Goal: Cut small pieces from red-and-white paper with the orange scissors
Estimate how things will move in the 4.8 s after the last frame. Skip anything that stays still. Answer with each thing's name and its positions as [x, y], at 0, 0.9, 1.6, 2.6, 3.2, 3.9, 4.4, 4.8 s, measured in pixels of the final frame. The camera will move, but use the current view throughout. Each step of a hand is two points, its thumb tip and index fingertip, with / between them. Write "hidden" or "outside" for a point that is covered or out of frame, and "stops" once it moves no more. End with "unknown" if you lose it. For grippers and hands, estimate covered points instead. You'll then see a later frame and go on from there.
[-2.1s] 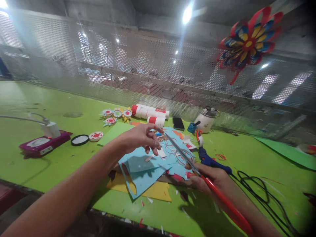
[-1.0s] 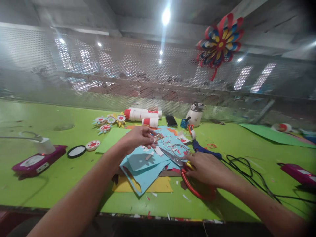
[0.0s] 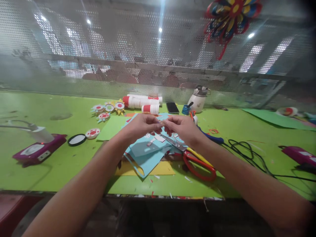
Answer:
small red-and-white paper piece: [162, 122] [148, 120] [163, 132] [168, 135] [169, 134] [167, 135] [168, 132] [169, 132]
left hand: [164, 126]/[161, 129] [149, 119]/[148, 122] [163, 132]/[161, 135] [166, 142]/[170, 142] [170, 137]/[170, 141] [170, 135]/[167, 138] [172, 132]/[169, 136] [173, 132]/[171, 137]
right hand: [164, 120]/[164, 129] [149, 143]/[151, 146] [166, 135]/[168, 137] [171, 137]/[173, 138] [169, 137]/[171, 138] [172, 127]/[176, 133] stops

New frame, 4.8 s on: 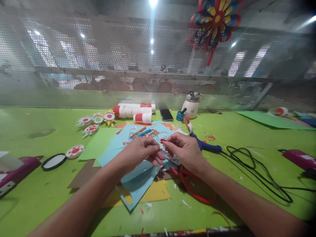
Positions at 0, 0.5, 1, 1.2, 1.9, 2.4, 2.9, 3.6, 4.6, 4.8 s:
small red-and-white paper piece: [160, 147] [159, 147] [159, 147] [159, 147] [161, 152] [163, 152] [163, 151] [163, 150] [164, 147] [165, 142]
small red-and-white paper strip: [162, 141] [166, 135] hidden hidden hidden hidden hidden hidden hidden hidden
left hand: [165, 147]/[163, 153] [162, 145]/[160, 150] [160, 144]/[159, 148] [161, 146]/[159, 149] [162, 151]/[163, 155] [167, 152]/[164, 158] [166, 151]/[165, 156] [166, 150]/[165, 154] [167, 150]/[167, 153] [167, 147]/[166, 149]
right hand: [163, 143]/[167, 146] [167, 136]/[169, 139] [163, 149]/[160, 154] [164, 149]/[161, 153] [167, 152]/[165, 157] [168, 151]/[169, 154] [168, 148]/[170, 151] [166, 148]/[164, 151] [169, 148]/[164, 149] [169, 147]/[165, 144]

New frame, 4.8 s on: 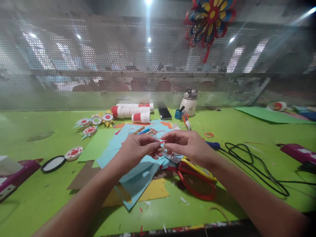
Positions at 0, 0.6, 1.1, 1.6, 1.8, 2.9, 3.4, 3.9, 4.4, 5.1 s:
small red-and-white paper piece: [162, 142] [161, 150] [147, 133] [151, 136] [151, 136] [157, 134] [161, 136] [161, 137] [160, 139] [162, 141]
small red-and-white paper strip: hidden [152, 191] [149, 196] [147, 199] [149, 191] [162, 140] hidden hidden hidden hidden
left hand: [164, 146]/[163, 148] [161, 151]/[160, 152] [148, 135]/[147, 136] [150, 138]/[150, 139] [150, 138]/[151, 139] [159, 137]/[156, 140] [161, 140]/[159, 141] [161, 140]/[162, 138] [160, 142]/[162, 140] [163, 143]/[163, 142]
right hand: [166, 146]/[162, 143] [164, 149]/[162, 147] [156, 192]/[157, 196] [158, 201]/[162, 203] [156, 201]/[161, 205] [161, 139]/[163, 147] [161, 142]/[161, 148] [160, 141]/[158, 144] [162, 142]/[160, 142] [164, 140]/[164, 143]

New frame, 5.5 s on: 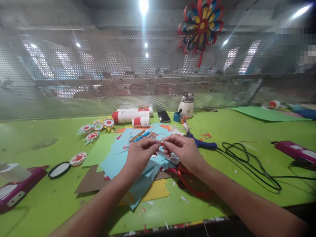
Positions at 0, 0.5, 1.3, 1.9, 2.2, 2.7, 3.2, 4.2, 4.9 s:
left hand: [161, 145]/[162, 145] [164, 146]/[164, 145] [165, 147]/[167, 142] [168, 149]/[168, 142] [168, 149]/[168, 143] [168, 149]/[167, 142] [167, 148]/[167, 141] [161, 142]/[162, 144] [164, 147]/[161, 154]
right hand: [163, 144]/[162, 143] [164, 144]/[165, 146] [166, 141]/[166, 142] [167, 142]/[165, 143] [167, 142]/[165, 144] [167, 143]/[165, 144] [168, 142]/[166, 143] [163, 145]/[164, 148] [162, 147]/[164, 150]

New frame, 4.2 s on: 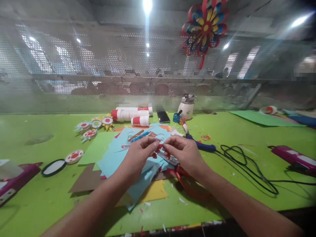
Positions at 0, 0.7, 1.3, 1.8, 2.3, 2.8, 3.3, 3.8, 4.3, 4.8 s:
orange-and-yellow-handled scissors: [180, 170] [180, 170] [181, 168] [181, 163] [175, 164] [174, 165] [175, 164] [175, 165] [176, 169] [186, 163]
small red-and-white paper piece: [160, 145] [161, 149] [149, 134] [143, 128] [141, 127] [143, 130] [144, 130] [145, 132] [145, 135] [141, 131]
left hand: [161, 142]/[162, 144] [164, 148]/[161, 154] [149, 135]/[148, 140] [142, 129]/[142, 134] [140, 128]/[141, 132] [143, 130]/[144, 134] [144, 130]/[145, 134] [145, 131]/[146, 135] [146, 134]/[145, 139] [142, 131]/[143, 133]
right hand: [163, 146]/[164, 148] [162, 148]/[165, 150] [186, 166]/[184, 165] [189, 170]/[179, 159] [171, 171]/[167, 162] [168, 169]/[164, 165] [168, 168]/[163, 160] [166, 168]/[160, 162] [167, 169]/[163, 166] [185, 164]/[183, 156]

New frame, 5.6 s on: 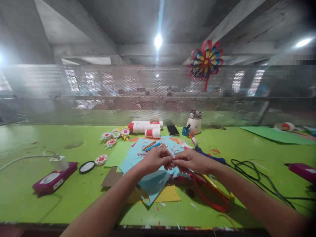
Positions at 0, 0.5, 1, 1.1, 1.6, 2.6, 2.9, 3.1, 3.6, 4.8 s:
left hand: [177, 159]/[174, 163] [179, 160]/[179, 167] [180, 159]/[178, 166] [179, 158]/[177, 163] [178, 157]/[175, 160] [177, 157]/[175, 160] [178, 158]/[174, 161] [178, 157]/[174, 161] [176, 157]/[174, 160] [167, 165]/[167, 170]
right hand: [174, 161]/[175, 171] [179, 162]/[185, 173] [179, 160]/[182, 170] [179, 159]/[181, 169] [178, 160]/[179, 164] [177, 155]/[179, 162] [176, 157]/[178, 162] [176, 157]/[180, 162] [177, 155]/[180, 160] [174, 159]/[178, 164]

